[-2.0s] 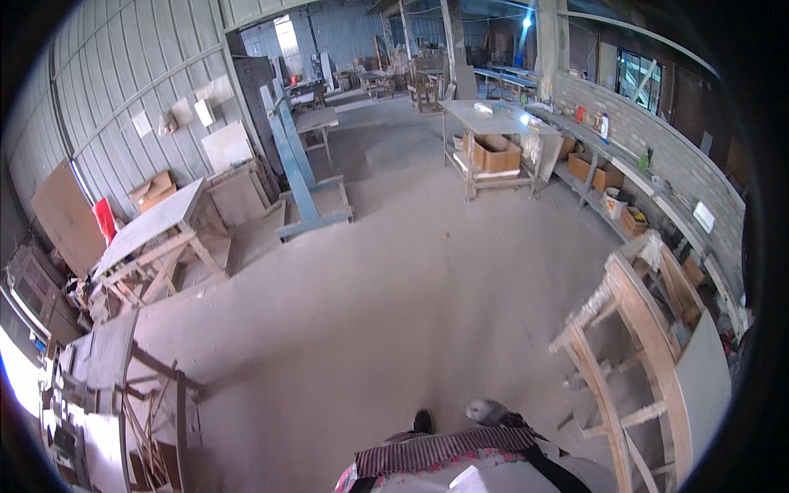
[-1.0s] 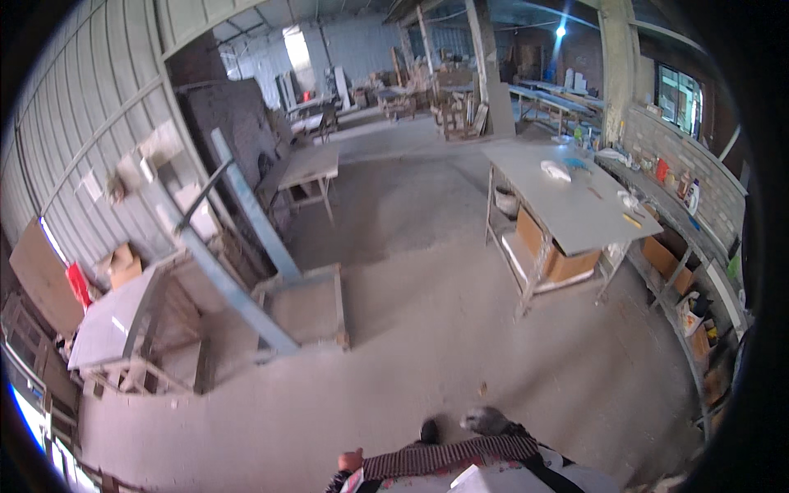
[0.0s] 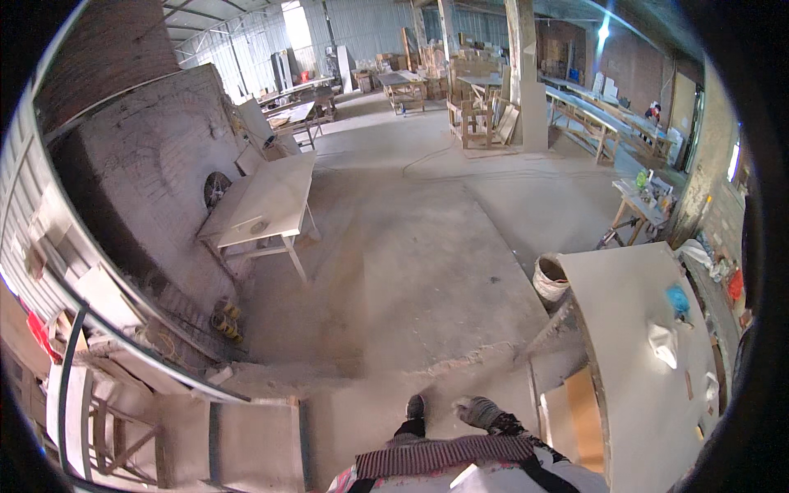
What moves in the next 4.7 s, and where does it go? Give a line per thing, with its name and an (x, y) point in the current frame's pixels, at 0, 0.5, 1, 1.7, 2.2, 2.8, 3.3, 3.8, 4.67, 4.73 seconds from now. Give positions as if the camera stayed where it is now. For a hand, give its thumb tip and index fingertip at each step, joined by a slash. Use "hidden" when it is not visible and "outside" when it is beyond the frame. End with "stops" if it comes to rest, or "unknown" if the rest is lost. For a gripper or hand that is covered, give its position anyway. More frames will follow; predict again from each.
grey work glove: (477, 412) (492, 315) (466, 233) (458, 173) (448, 151) (431, 129) (414, 130) (398, 117) (377, 107) (375, 107)
left hand: (336, 478)/(334, 481) (357, 327)/(355, 329) (364, 298)/(362, 304) (392, 207)/(389, 213) (395, 193)/(391, 198) (397, 159)/(395, 163) (386, 151)/(385, 154) (373, 134)/(373, 136) (350, 118)/(351, 120) (349, 119)/(349, 121)
right hand: (456, 414)/(456, 410) (476, 314)/(478, 318) (453, 233)/(454, 237) (447, 172)/(449, 177) (440, 152)/(441, 156) (425, 130)/(424, 132) (411, 131)/(411, 133) (397, 117)/(397, 119) (374, 109)/(374, 110) (372, 108)/(371, 109)

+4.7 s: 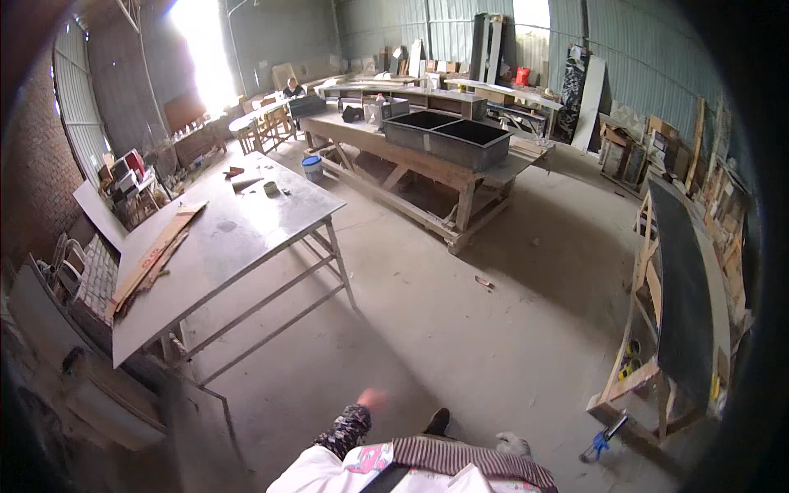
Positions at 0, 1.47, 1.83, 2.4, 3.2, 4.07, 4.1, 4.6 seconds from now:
grey work glove: (513, 445) (597, 248) (611, 221) (598, 176) (532, 130) (464, 116) (457, 124) (432, 117)
left hand: (385, 394)/(381, 400) (508, 251)/(506, 252) (539, 226)/(537, 229) (571, 170)/(569, 176) (521, 127)/(524, 132) (451, 119)/(453, 123) (447, 120)/(450, 125) (424, 115)/(428, 116)
right hand: (496, 441)/(497, 433) (589, 245)/(588, 246) (604, 219)/(604, 221) (592, 175)/(592, 178) (526, 125)/(525, 128) (467, 107)/(466, 110) (466, 106)/(465, 110) (440, 106)/(439, 107)

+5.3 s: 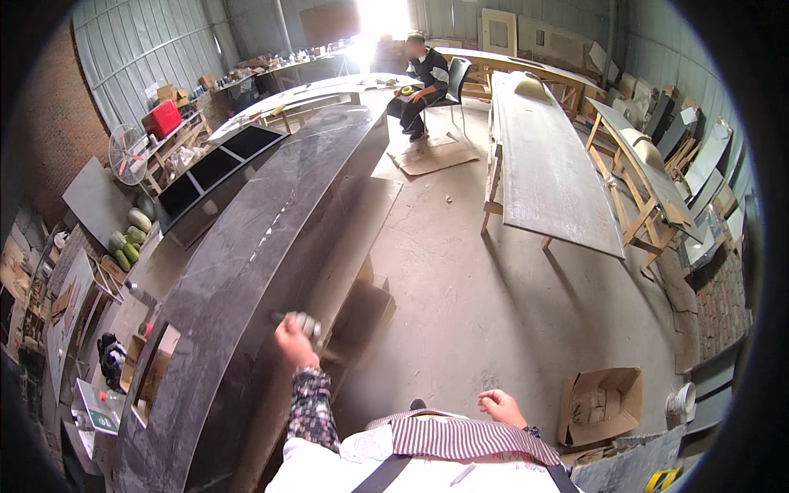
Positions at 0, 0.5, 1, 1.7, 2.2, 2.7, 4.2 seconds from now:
left hand: (293, 317)/(302, 320) (375, 221)/(376, 226) (416, 216)/(413, 222) (447, 166)/(444, 172) (421, 153)/(419, 159) (419, 142)/(418, 146) (457, 126)/(460, 130)
right hand: (483, 402)/(479, 400) (480, 289)/(479, 292) (474, 238)/(472, 245) (480, 166)/(480, 171) (471, 130)/(471, 135) (467, 112)/(468, 116) (458, 110)/(459, 113)

